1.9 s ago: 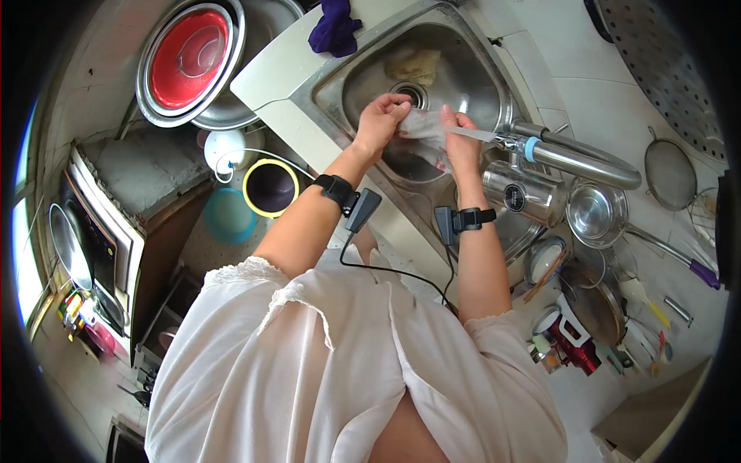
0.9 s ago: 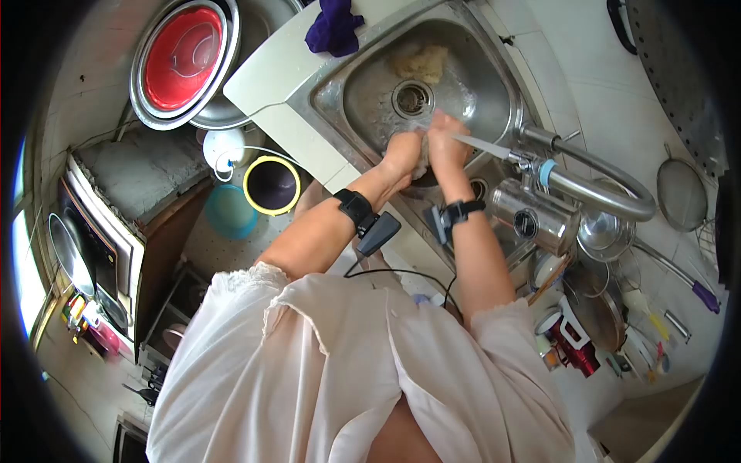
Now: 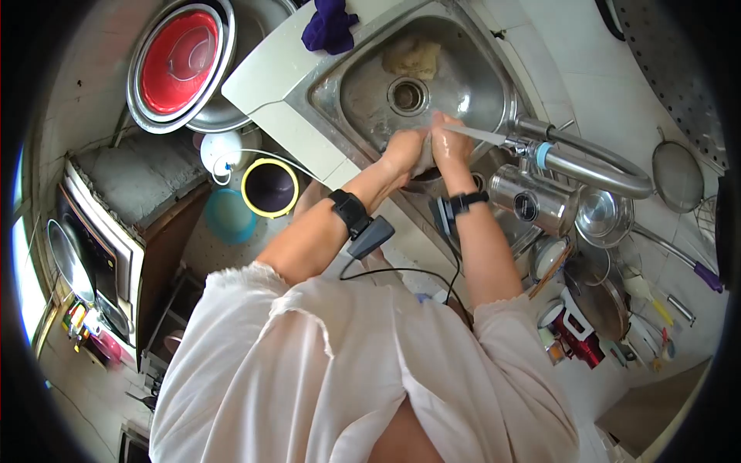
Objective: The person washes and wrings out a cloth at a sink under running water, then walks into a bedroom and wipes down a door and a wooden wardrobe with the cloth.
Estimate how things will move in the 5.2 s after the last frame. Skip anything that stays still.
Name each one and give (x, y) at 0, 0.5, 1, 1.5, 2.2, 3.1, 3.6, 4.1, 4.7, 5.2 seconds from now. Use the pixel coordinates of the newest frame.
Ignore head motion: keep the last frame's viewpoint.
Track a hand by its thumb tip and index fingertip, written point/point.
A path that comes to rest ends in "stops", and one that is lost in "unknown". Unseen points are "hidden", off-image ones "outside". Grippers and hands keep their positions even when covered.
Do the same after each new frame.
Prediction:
pink and white floral cloth: (426, 153) (431, 134) (451, 141) (420, 102) (446, 129) (429, 132) (428, 118) (423, 135) (435, 129) (442, 142)
left hand: (424, 126)/(433, 133) (409, 103)/(419, 98) (454, 115)/(457, 114) (444, 130)/(447, 89) (403, 135)/(399, 96) (419, 86)/(453, 101) (408, 104)/(421, 108) (422, 109)/(428, 119) (398, 92)/(406, 82) (397, 115)/(406, 105)
right hand: (437, 113)/(434, 122) (463, 108)/(451, 122) (477, 131)/(473, 130) (516, 136)/(511, 125) (482, 119)/(478, 112) (427, 144)/(419, 135) (453, 95)/(450, 96) (441, 95)/(433, 108) (462, 133)/(461, 126) (475, 156)/(477, 143)

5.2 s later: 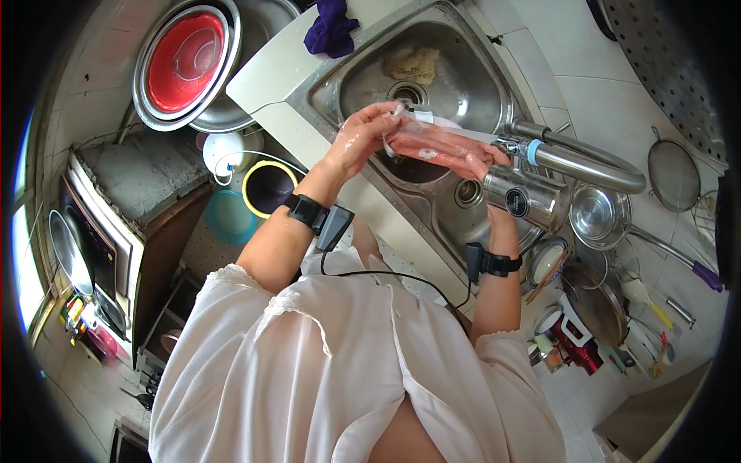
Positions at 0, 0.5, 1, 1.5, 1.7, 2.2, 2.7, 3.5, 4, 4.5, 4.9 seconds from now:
pink and white floral cloth: (438, 144) (418, 117) (416, 128) (420, 133) (419, 141) (400, 112) (413, 137) (458, 121) (437, 115) (412, 107) (413, 108)
left hand: (394, 116)/(402, 107) (428, 142)/(435, 137) (424, 176)/(439, 174) (397, 113)/(400, 104) (415, 101)/(416, 107) (410, 112)/(419, 120) (418, 110)/(426, 119) (399, 113)/(398, 112) (411, 94)/(435, 92) (412, 95)/(422, 109) (417, 108)/(426, 115)
right hand: (470, 157)/(472, 145) (435, 126)/(440, 122) (468, 120)/(437, 112) (455, 130)/(431, 124) (447, 135)/(428, 133) (387, 113)/(395, 123) (425, 97)/(423, 109) (501, 106)/(463, 102) (461, 118)/(461, 113) (393, 116)/(402, 121) (419, 104)/(417, 120)

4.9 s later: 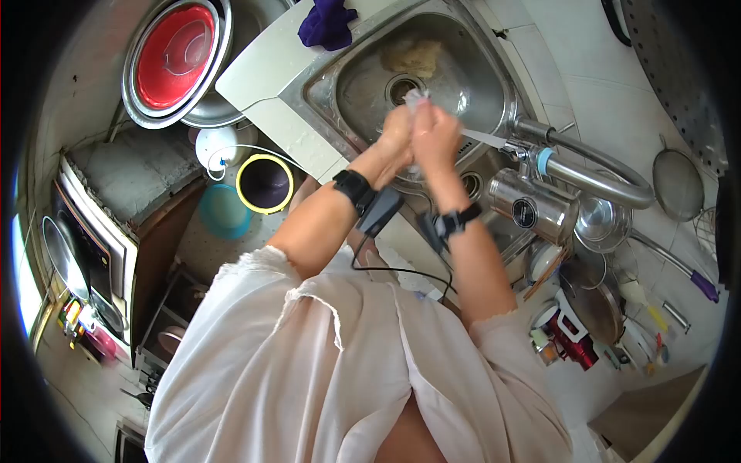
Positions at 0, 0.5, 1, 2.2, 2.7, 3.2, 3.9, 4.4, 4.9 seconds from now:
pink and white floral cloth: (415, 104) (404, 100) (425, 126) (436, 140) (404, 101) (393, 103) (421, 121) (428, 120) (446, 137)
left hand: (418, 104)/(427, 112) (412, 94)/(426, 109) (425, 109)/(438, 115) (393, 99)/(416, 98) (401, 100)/(392, 68) (396, 114)/(384, 72) (407, 127)/(399, 81) (408, 149)/(403, 93) (407, 138)/(414, 125)
right hand: (421, 101)/(419, 118) (408, 115)/(411, 127) (435, 97)/(434, 107) (479, 141)/(467, 130) (440, 113)/(431, 115) (427, 110)/(422, 105) (482, 127)/(475, 125) (469, 108)/(461, 102) (495, 132)/(490, 117)

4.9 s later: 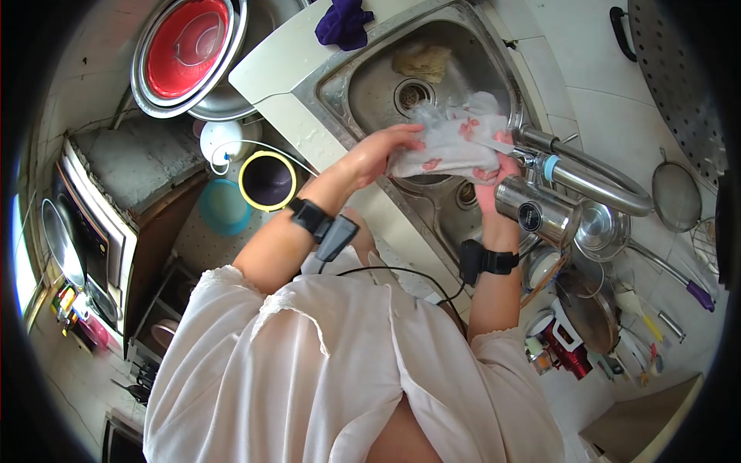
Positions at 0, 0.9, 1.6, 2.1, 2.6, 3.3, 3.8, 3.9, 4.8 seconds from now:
pink and white floral cloth: (454, 141) (450, 121) (437, 136) (447, 123) (442, 129) (396, 125) (467, 138) (473, 145) (434, 115)
left hand: (416, 140)/(424, 129) (412, 116)/(420, 104) (411, 128)/(420, 131) (412, 143)/(424, 130) (402, 87)/(407, 91) (445, 114)/(448, 130) (447, 134)/(443, 158) (443, 116)/(461, 137) (419, 95)/(434, 105)
right hand: (502, 139)/(497, 124) (500, 124)/(499, 119) (467, 138)/(466, 129) (491, 119)/(470, 102) (489, 154)/(487, 143) (456, 103)/(451, 109) (515, 147)/(502, 131) (530, 160)/(512, 136) (413, 115)/(435, 107)

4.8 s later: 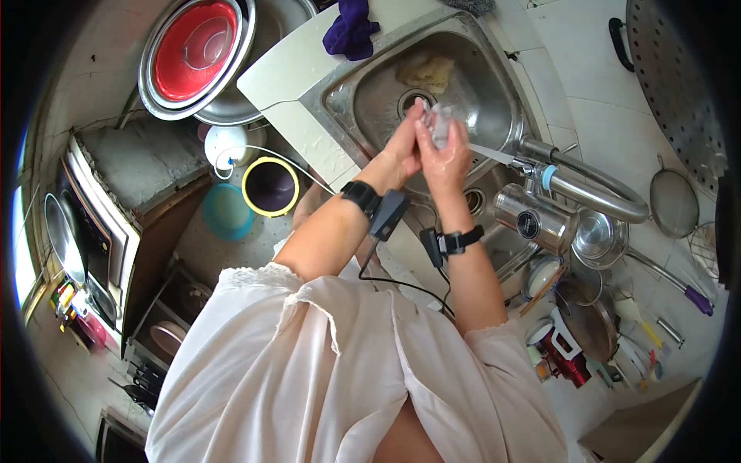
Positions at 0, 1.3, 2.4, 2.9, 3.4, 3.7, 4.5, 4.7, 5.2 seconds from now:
pink and white floral cloth: (437, 125) (413, 108) (462, 154) (427, 116) (449, 148) (475, 159) (472, 195) (466, 198) (471, 214)
steel faucet spout with water filter: (575, 190) (575, 190) (575, 190) (575, 190) (575, 190) (575, 190) (579, 181) (571, 217) (556, 232)
left hand: (423, 106)/(437, 116) (451, 130)/(452, 118) (481, 156)/(484, 140) (419, 108)/(427, 111) (450, 119)/(455, 132) (474, 159)/(469, 148) (491, 186)/(483, 176) (474, 203)/(466, 197) (474, 232)/(470, 221)
right hand: (417, 125)/(438, 118) (454, 127)/(447, 121) (488, 155)/(483, 152) (406, 115)/(421, 120) (459, 128)/(454, 138) (504, 158)/(500, 150) (598, 217)/(563, 188) (591, 242)/(554, 223) (556, 252)/(541, 239)

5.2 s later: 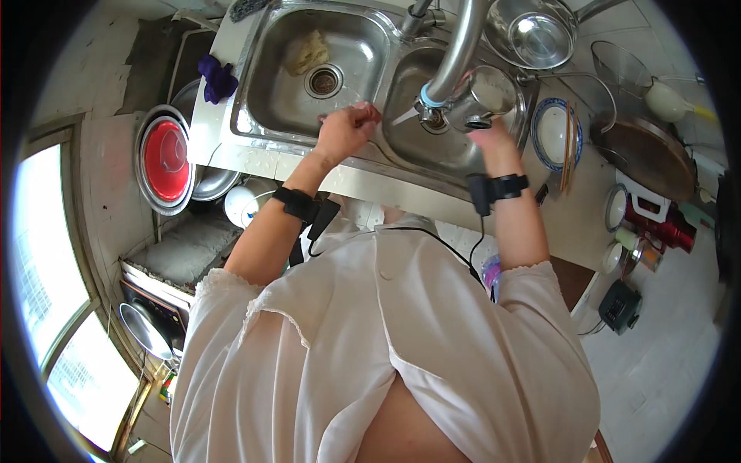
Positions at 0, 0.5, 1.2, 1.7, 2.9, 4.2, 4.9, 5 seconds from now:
pink and white floral cloth: (365, 116) (396, 108) (331, 109) (296, 102) (303, 94) (291, 132) (355, 182) (405, 191)
steel faucet spout with water filter: (454, 60) (436, 69) (368, 33) (336, 19) (336, 19) (336, 19) (348, 59) (340, 54)
left hand: (379, 127)/(375, 122) (416, 116)/(417, 114) (326, 83)/(345, 94) (261, 91)/(280, 85) (294, 79)/(300, 80) (191, 120)/(200, 113) (354, 80)/(353, 65) (350, 76)/(352, 63)
right hand: (470, 75)/(443, 78) (406, 95)/(385, 100) (390, 65)/(379, 55) (297, 70)/(294, 80) (288, 73)/(306, 77) (294, 150)/(306, 134) (360, 211)/(349, 188) (404, 221)/(398, 198)

